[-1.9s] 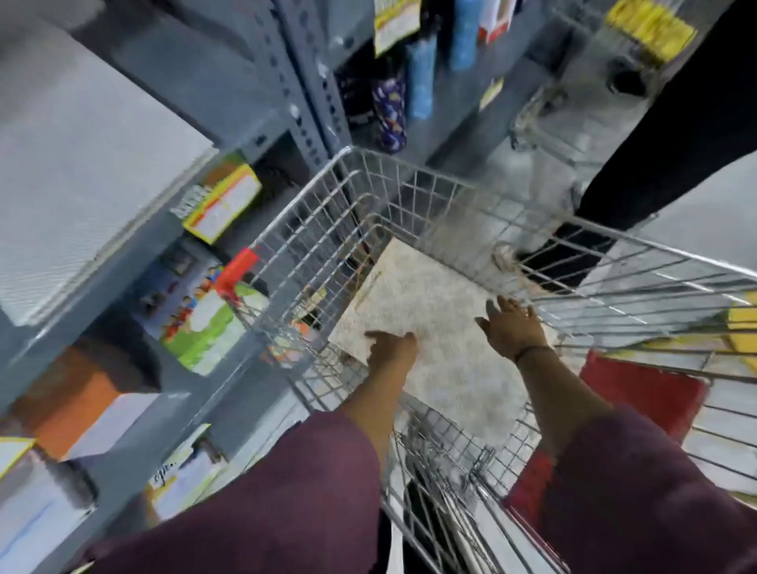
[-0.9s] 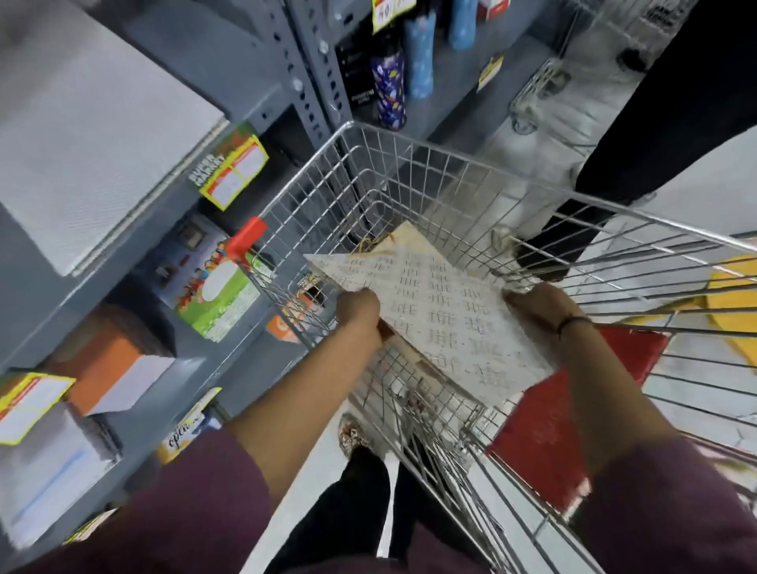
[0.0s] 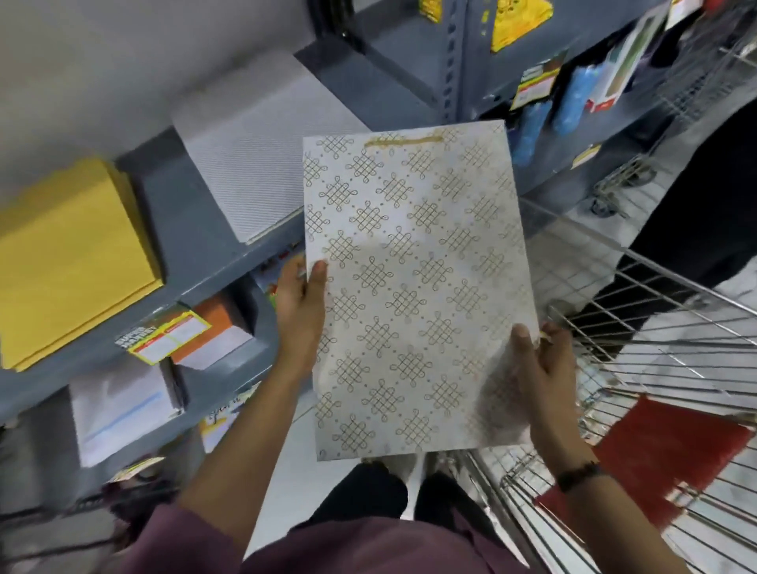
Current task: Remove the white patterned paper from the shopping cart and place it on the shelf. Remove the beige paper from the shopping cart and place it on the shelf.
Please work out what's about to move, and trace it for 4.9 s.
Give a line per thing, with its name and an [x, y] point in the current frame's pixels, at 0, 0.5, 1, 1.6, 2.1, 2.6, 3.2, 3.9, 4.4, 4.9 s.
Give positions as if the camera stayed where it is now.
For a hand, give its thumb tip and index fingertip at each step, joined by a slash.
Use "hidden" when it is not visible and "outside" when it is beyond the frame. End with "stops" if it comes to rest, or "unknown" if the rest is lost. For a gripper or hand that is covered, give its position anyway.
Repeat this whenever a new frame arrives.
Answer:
white patterned paper bag: [416, 282] [267, 140] [278, 147] [276, 138] stops
beige paper bag: [478, 349] [478, 349] [478, 349] [478, 349] [475, 342] [490, 334] [478, 295] [205, 215] [66, 237] [73, 240]
left hand: [314, 259]/[311, 248] [182, 167]/[162, 140] [201, 157]/[186, 128] [456, 303]/[438, 296] unknown
right hand: [517, 320]/[525, 318] [347, 106]/[351, 116] [357, 112]/[358, 107] [511, 335]/[520, 326] [527, 356]/[546, 354] [557, 345]/[571, 371] [542, 383]/[549, 374] [269, 277]/[294, 244] [137, 251]/[149, 226] [335, 259]/[341, 229]

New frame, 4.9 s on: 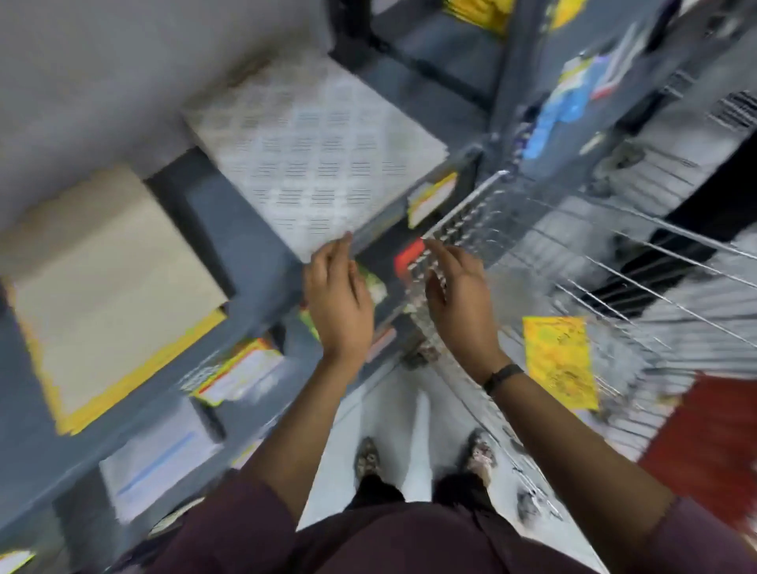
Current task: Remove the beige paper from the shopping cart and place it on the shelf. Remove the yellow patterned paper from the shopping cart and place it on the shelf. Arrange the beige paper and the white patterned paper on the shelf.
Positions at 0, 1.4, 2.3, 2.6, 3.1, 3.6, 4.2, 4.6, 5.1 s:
yellow patterned paper bag: [561, 361] [575, 358] [582, 299] [438, 302] [10, 400] outside outside outside outside
left hand: [346, 264]/[344, 235] [534, 351]/[534, 351] [514, 333]/[511, 300] [379, 350]/[369, 315] outside outside outside outside outside
right hand: [433, 273]/[432, 241] [600, 390]/[593, 384] [637, 350]/[626, 323] [507, 351]/[497, 319] [77, 418]/[72, 388] outside outside outside outside

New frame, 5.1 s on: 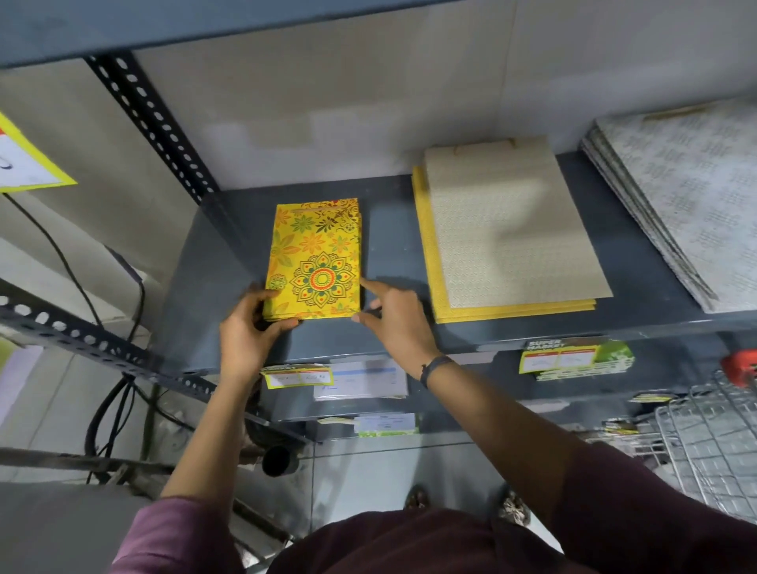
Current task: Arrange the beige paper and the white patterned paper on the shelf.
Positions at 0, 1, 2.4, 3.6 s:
left hand: [298, 322]/[275, 299] [473, 322]/[442, 282] [715, 310]/[662, 263] [741, 306]/[718, 264]
right hand: [359, 313]/[367, 276] [562, 315]/[574, 260] outside outside

